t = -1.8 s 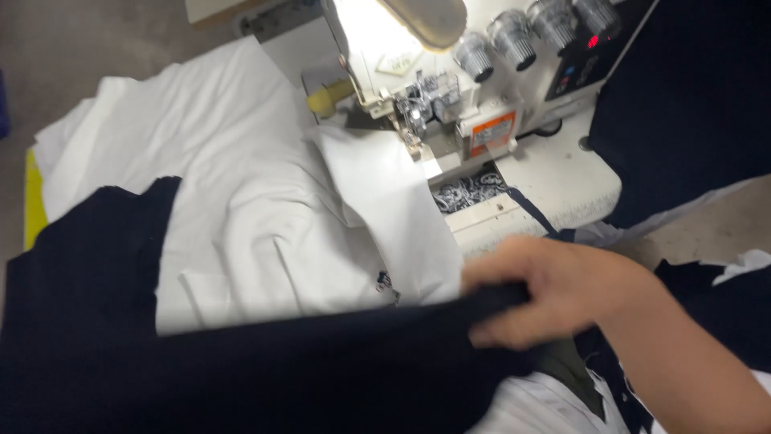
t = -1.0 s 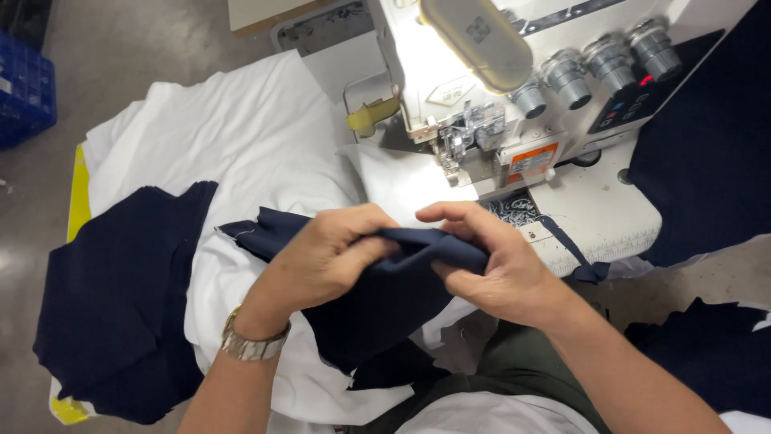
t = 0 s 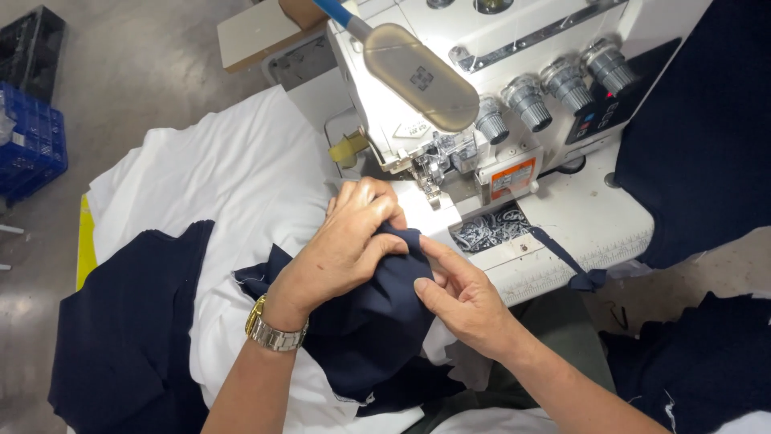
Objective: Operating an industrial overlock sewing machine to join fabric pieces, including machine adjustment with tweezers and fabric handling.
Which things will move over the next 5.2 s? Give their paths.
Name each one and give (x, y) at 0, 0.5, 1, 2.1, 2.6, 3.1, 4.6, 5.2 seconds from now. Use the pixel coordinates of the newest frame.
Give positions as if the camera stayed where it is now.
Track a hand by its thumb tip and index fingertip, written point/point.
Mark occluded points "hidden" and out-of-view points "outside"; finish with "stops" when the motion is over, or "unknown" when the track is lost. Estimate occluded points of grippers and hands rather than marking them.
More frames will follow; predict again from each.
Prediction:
white shirt with navy sleeves: (355, 319) (369, 300) (377, 295) (347, 270) (331, 292) (353, 298) (400, 265) (391, 260)
left hand: (402, 241)/(397, 234) (390, 225)/(383, 221) (421, 205)/(417, 207) (431, 215)/(423, 195) (424, 205)/(421, 174) (418, 207)/(417, 176) (408, 175)/(412, 182) (388, 171)/(343, 117)
right hand: (418, 287)/(414, 237) (435, 295)/(436, 292) (428, 281)/(453, 300) (456, 280)/(473, 305) (428, 317)/(458, 325) (457, 343)/(444, 308) (453, 273)/(470, 291) (450, 239)/(474, 269)

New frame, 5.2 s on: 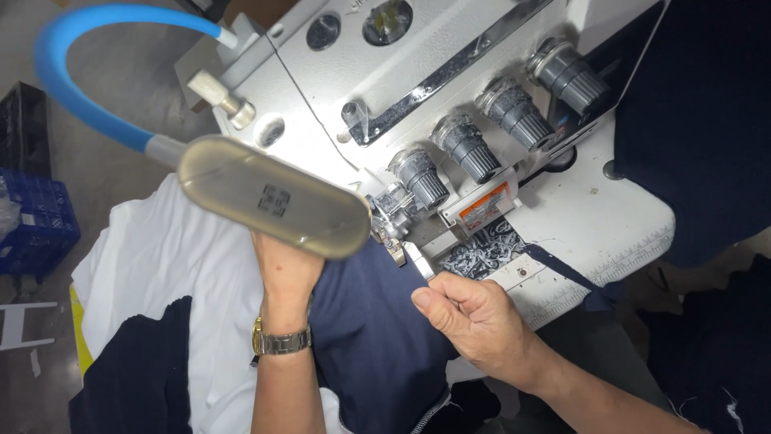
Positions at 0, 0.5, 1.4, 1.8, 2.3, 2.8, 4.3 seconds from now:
white shirt with navy sleeves: (355, 338) (333, 343) (348, 333) (351, 341) (354, 343) (346, 341) (272, 346)
left hand: (335, 229)/(271, 179) (262, 359)/(205, 334) (445, 352)/(441, 330) (466, 358)/(471, 342) (480, 374)/(483, 354) (482, 388)/(452, 360) (311, 277)/(315, 237)
right hand: (419, 297)/(454, 326) (424, 335)/(470, 354) (450, 348)/(462, 359) (468, 359)/(473, 362) (476, 360)/(477, 368) (473, 370)/(491, 406) (413, 258)/(436, 315)

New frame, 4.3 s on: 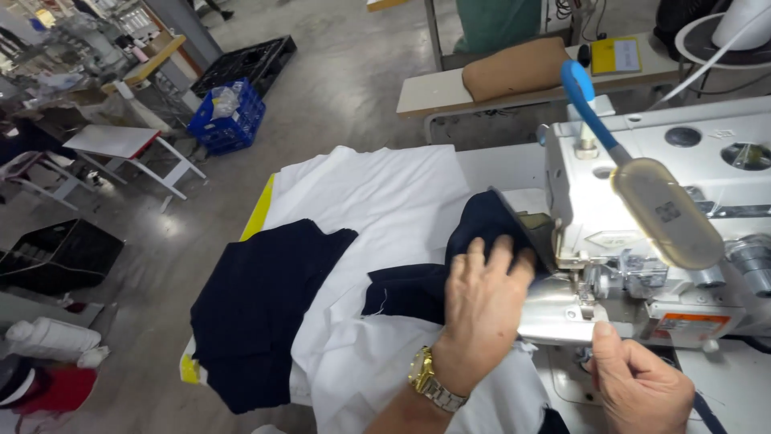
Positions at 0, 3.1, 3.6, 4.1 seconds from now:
white shirt with navy sleeves: (440, 307) (364, 373) (372, 363) (385, 347)
left hand: (509, 281)/(526, 257) (189, 364)/(208, 375) unknown

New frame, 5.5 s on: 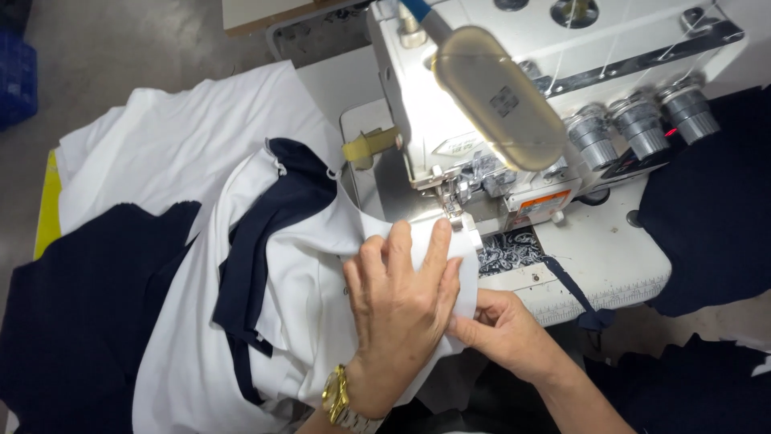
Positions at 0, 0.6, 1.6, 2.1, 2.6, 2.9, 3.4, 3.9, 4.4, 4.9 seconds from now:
white shirt with navy sleeves: (307, 283) (321, 296) (295, 324) (295, 324) (311, 317) (302, 322) (314, 321) (338, 340) (357, 310) (341, 292)
left hand: (454, 256)/(444, 222) (221, 334)/(187, 322) (73, 250)/(108, 265) (106, 316)/(89, 279) (177, 300)/(165, 247) (273, 383)/(320, 322) (287, 327)/(287, 328) (299, 275)/(305, 269) (463, 230)/(461, 227) (456, 248)/(456, 248)
right hand: (443, 323)/(489, 332) (462, 308)/(475, 319) (413, 367)/(400, 332) (260, 352)/(256, 358) (261, 373)/(273, 376) (285, 371)/(272, 364) (334, 357)/(308, 299) (379, 409)/(355, 422) (453, 306)/(442, 295) (459, 324)/(480, 350)

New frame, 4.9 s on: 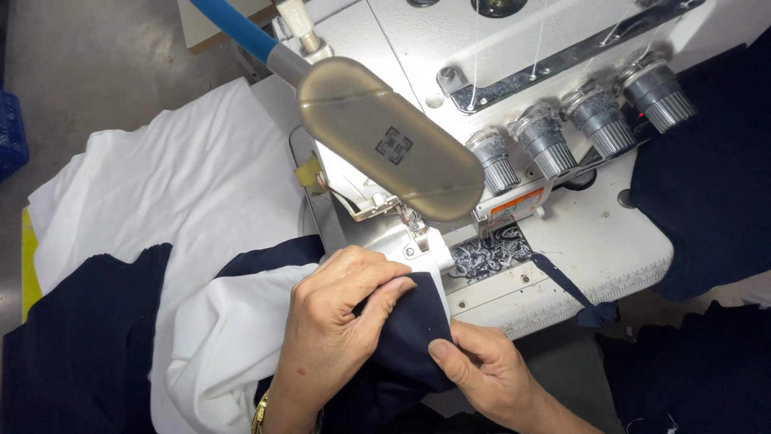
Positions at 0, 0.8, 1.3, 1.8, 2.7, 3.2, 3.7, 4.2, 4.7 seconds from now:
white shirt with navy sleeves: (295, 338) (309, 329) (318, 319) (323, 309) (357, 316) (345, 313) stops
left hand: (408, 277)/(408, 277) (415, 258)/(407, 262) (419, 276)/(410, 259) (409, 251)/(394, 215) (304, 316)/(296, 309) (269, 329)/(231, 260) (457, 341)/(464, 317) (478, 351)/(482, 338) (474, 357)/(470, 329)
right hand: (435, 347)/(462, 370) (442, 349)/(476, 375) (444, 339)/(469, 366) (428, 315)/(470, 334) (443, 334)/(493, 357) (439, 314)/(482, 336) (478, 336)/(464, 308) (478, 348)/(470, 347) (483, 343)/(483, 373)

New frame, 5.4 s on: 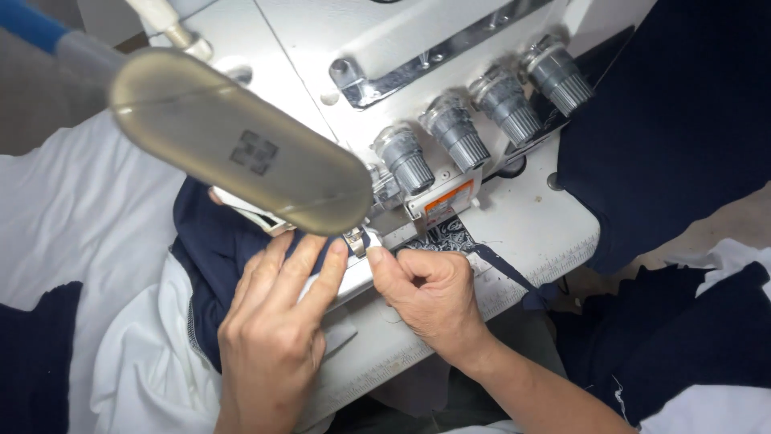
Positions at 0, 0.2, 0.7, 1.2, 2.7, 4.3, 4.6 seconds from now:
white shirt with navy sleeves: (199, 319) (166, 331) (243, 377) (230, 404) outside outside outside
left hand: (297, 289)/(340, 247) (260, 264)/(289, 227) (379, 411)/(344, 368) outside/(232, 371) unknown
right hand: (371, 255)/(421, 300) (376, 256)/(398, 309) (425, 261)/(417, 277) outside outside/(523, 360) (505, 296)/(516, 295) outside

